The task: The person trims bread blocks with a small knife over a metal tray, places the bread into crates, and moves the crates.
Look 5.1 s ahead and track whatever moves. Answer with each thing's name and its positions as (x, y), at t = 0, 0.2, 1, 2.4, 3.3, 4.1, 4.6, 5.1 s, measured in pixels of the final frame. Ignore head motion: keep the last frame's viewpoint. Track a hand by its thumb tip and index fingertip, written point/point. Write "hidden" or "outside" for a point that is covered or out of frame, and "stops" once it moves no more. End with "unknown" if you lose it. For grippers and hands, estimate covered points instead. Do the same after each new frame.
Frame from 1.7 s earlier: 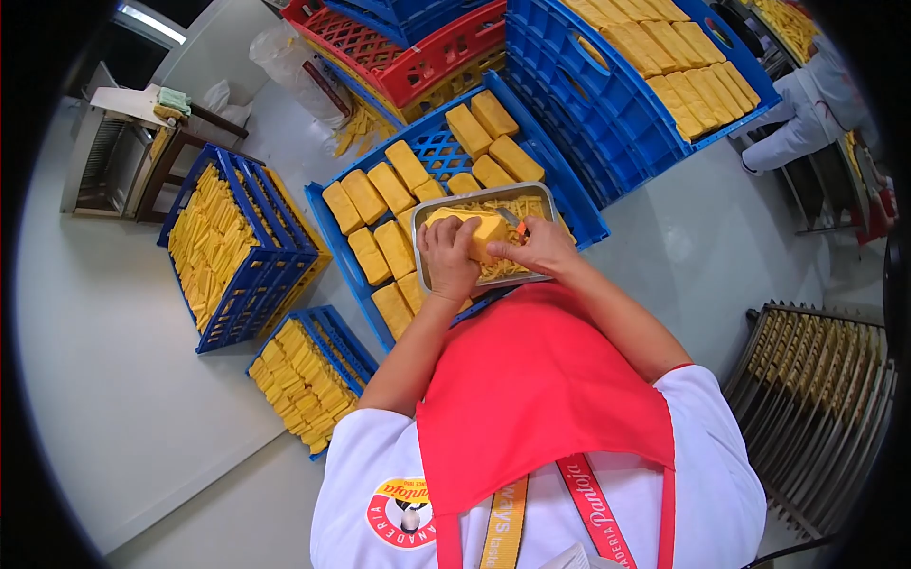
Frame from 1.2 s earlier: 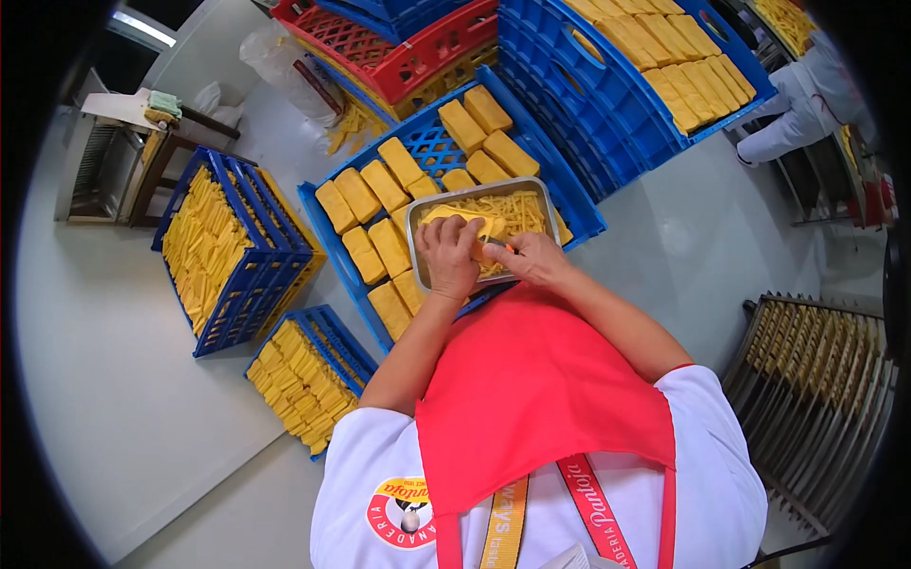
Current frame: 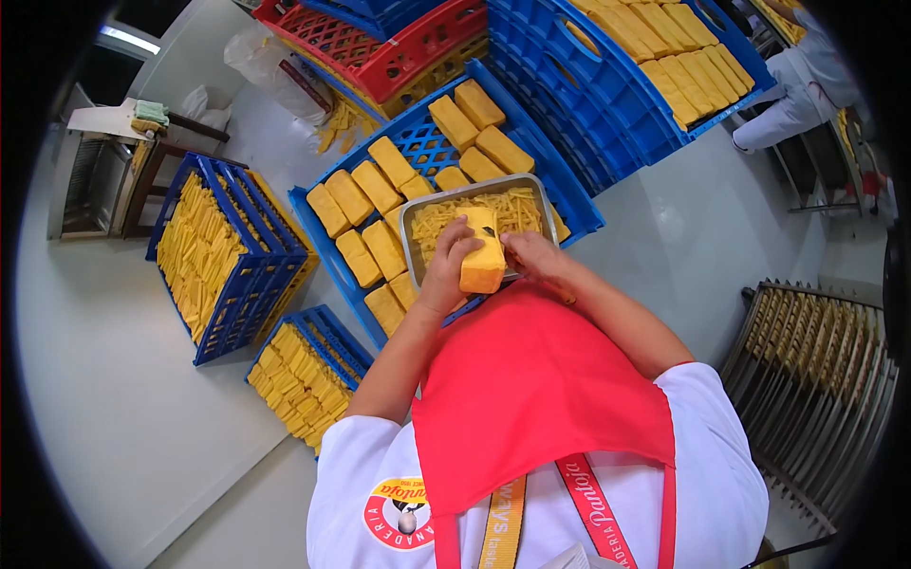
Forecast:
small knife with orange handle: (510, 249) (507, 254) (556, 284) (507, 249) (516, 232) (496, 241) (499, 253) (499, 250)
yellow bread block: (480, 249) (476, 244) (424, 150) stops
yellow bread block: (453, 122) (453, 122) (453, 122) (475, 258) (452, 250) (465, 258) (467, 256) (461, 239)
left hand: (489, 272)/(482, 246) (485, 265)/(475, 238) (430, 139)/(393, 131) (478, 286)/(461, 246) (460, 240)/(438, 234) (441, 235)/(470, 243) (440, 242)/(473, 245) (436, 237)/(463, 237)
right hand: (504, 234)/(512, 265) (499, 242)/(513, 276) (532, 237)/(538, 270) (488, 293)/(516, 253) (494, 249)/(521, 242) (483, 297)/(505, 245) (484, 286)/(508, 253) (480, 272)/(506, 257)

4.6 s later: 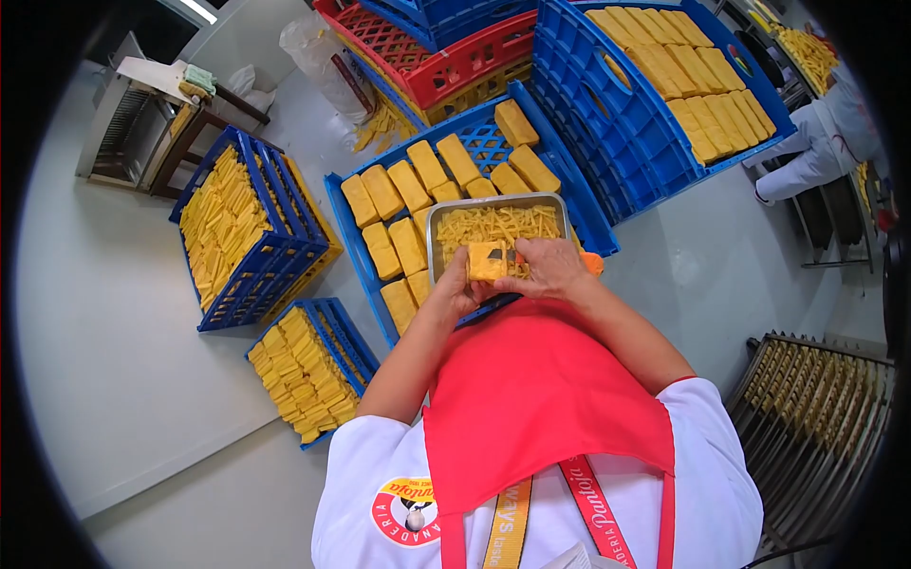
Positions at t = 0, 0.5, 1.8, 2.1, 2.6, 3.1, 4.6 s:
small knife with orange handle: (518, 257) (518, 256) (519, 253) (531, 246) (532, 237) (564, 256) (550, 219)
yellow bread block: (487, 260) (483, 245) (473, 239) (460, 235) (477, 241) (469, 127) (477, 149)
yellow bread block: (515, 124) (515, 124) (515, 124) (515, 124) (515, 124) (515, 124) (517, 225)
left hand: (463, 243)/(494, 251) (460, 238)/(486, 242) (475, 239)/(451, 241) (470, 244)/(441, 221) (485, 260)/(469, 228) (482, 131)/(440, 109) (513, 248)/(506, 204)
right hand: (500, 286)/(526, 260) (498, 272)/(523, 264) (497, 262)/(526, 260) (508, 270)/(539, 258) (507, 271)/(537, 246) (556, 269)/(571, 238) (547, 216)/(562, 229)

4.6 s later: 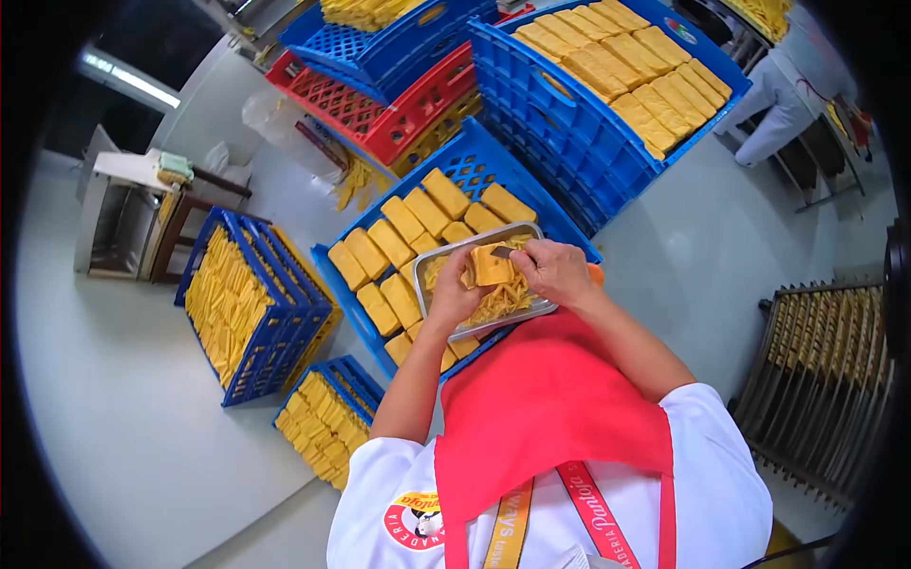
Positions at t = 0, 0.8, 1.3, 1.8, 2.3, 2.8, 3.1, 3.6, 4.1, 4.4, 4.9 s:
small knife with orange handle: (518, 256) (525, 260) (519, 284) (521, 265) (510, 282) (495, 297) (502, 295) (504, 275) (504, 278) (504, 270) (506, 291)
yellow bread block: (492, 265) (476, 279) (482, 286) (461, 293) (481, 305) (474, 324) (471, 310) (477, 285) (474, 277) (480, 282) (481, 281)
left hand: (493, 287)/(477, 248) (485, 300)/(465, 266) (486, 307)/(464, 272) (447, 280)/(464, 278) (461, 281)/(477, 286) (485, 294)/(488, 301) (479, 284)/(487, 294) (474, 272)/(490, 276) (469, 265)/(488, 271) (459, 264)/(480, 270) (461, 264)/(485, 271)
right hand: (515, 254)/(533, 262) (519, 259)/(536, 267) (500, 290)/(529, 290) (519, 266)/(531, 275) (495, 305)/(519, 288) (496, 345)/(506, 297) (491, 327)/(513, 295) (488, 309)/(514, 276) (486, 299)/(517, 283) (490, 309)/(516, 273) (487, 310)/(514, 290)

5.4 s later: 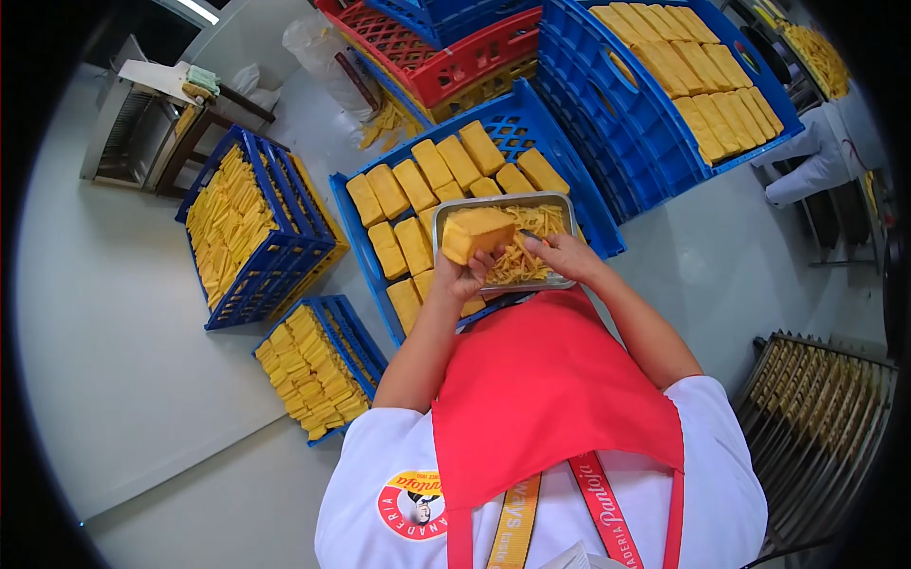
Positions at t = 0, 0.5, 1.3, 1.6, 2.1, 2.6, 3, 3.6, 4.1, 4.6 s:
small knife with orange handle: (539, 240) (557, 237) (589, 263) (573, 228) (575, 232) (570, 270) (646, 302) (663, 405) (578, 315) hidden
metal tray of bread trimmings: (505, 242) (505, 242) (505, 242) (505, 242) (505, 246) (485, 258) (556, 285) (602, 364) (526, 293) hidden
yellow bread block: (477, 235) (493, 237) (504, 131) stops
left hand: (464, 228)/(500, 227) (486, 255)/(482, 219) (514, 140)/(524, 132) (464, 167)/(473, 134) (403, 278)/(386, 266) (393, 303)/(384, 302) (430, 344)/(432, 346) (478, 303)/(478, 300) (467, 292)/(481, 294) (467, 293)/(480, 295)
right hand: (526, 245)/(547, 259) (547, 243)/(564, 245) (580, 278)/(591, 280) (570, 248)/(579, 237) (572, 242)/(581, 231) (547, 256)/(548, 252) (630, 287)/(628, 280) (655, 382)/(653, 374) (559, 291)/(560, 287) (510, 260)/(508, 237)

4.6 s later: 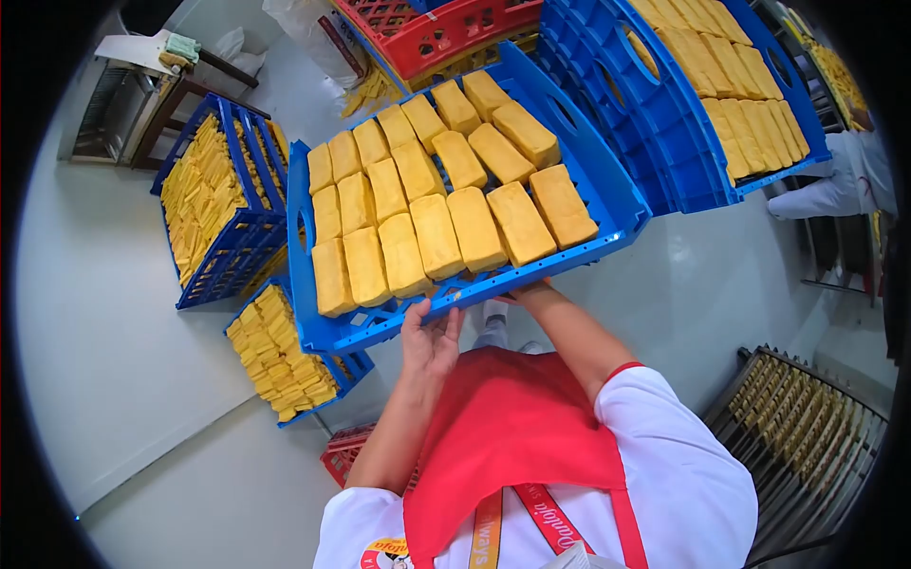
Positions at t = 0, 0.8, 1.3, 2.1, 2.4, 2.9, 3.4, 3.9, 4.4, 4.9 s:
shallow blue crate of bread blocks: (448, 199) (435, 198) (444, 188) (807, 75) (778, 66) (738, 51) (721, 48) (740, 23) stops
left hand: (425, 299)/(443, 299) (443, 303)/(445, 298) (322, 255)/(321, 254) (711, 40)/(676, 10) (692, 29)/(669, 12) outside outside/(657, 1) (577, 118)/(520, 132) (479, 329)/(448, 323) (459, 377)/(434, 366)
right hand: (483, 257)/(483, 230) (567, 170)/(579, 141) (583, 161)/(582, 151) unknown

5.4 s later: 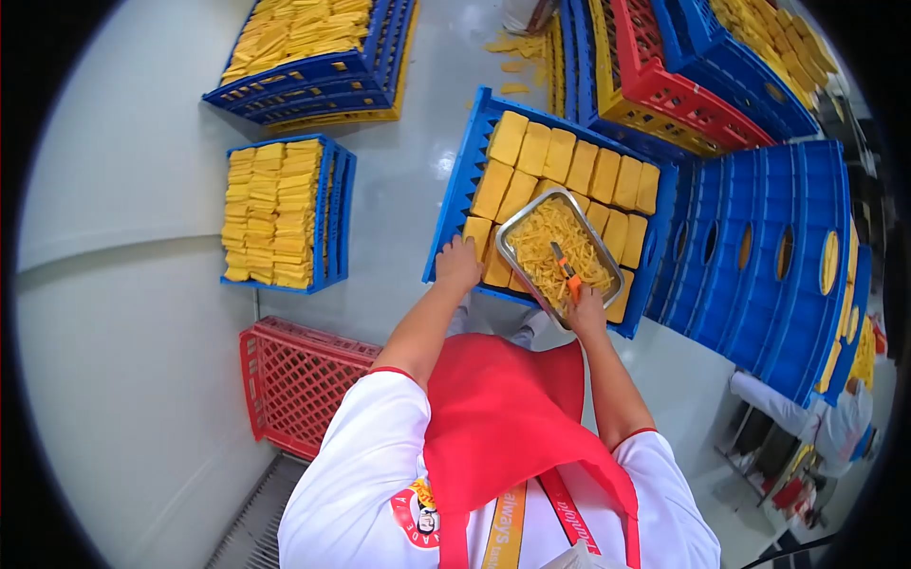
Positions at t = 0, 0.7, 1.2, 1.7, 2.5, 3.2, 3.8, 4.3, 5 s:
small knife with orange handle: (568, 273) (591, 271) (626, 300) (637, 266) (591, 313) (621, 304) (632, 291) (613, 291) (617, 290)
yellow bread block: (475, 236) (478, 246) (568, 271) (586, 288) (578, 262) (575, 275) (582, 262) (576, 240) (582, 246)
left hand: (480, 265)/(469, 239) (474, 248)/(461, 218) (562, 280)/(570, 223) (585, 296)/(599, 238) (584, 256)/(584, 218) (577, 247)/(588, 258) (583, 236)/(583, 242) (591, 242)/(543, 219) (586, 239)/(571, 230)
right hand: (572, 302)/(581, 287) (585, 280)/(594, 276) (639, 271)/(624, 272) (645, 277)/(626, 276) (603, 325)/(586, 327) (589, 333)/(625, 311) (602, 313)/(629, 296) (603, 292)/(605, 308) (605, 287)/(602, 305)

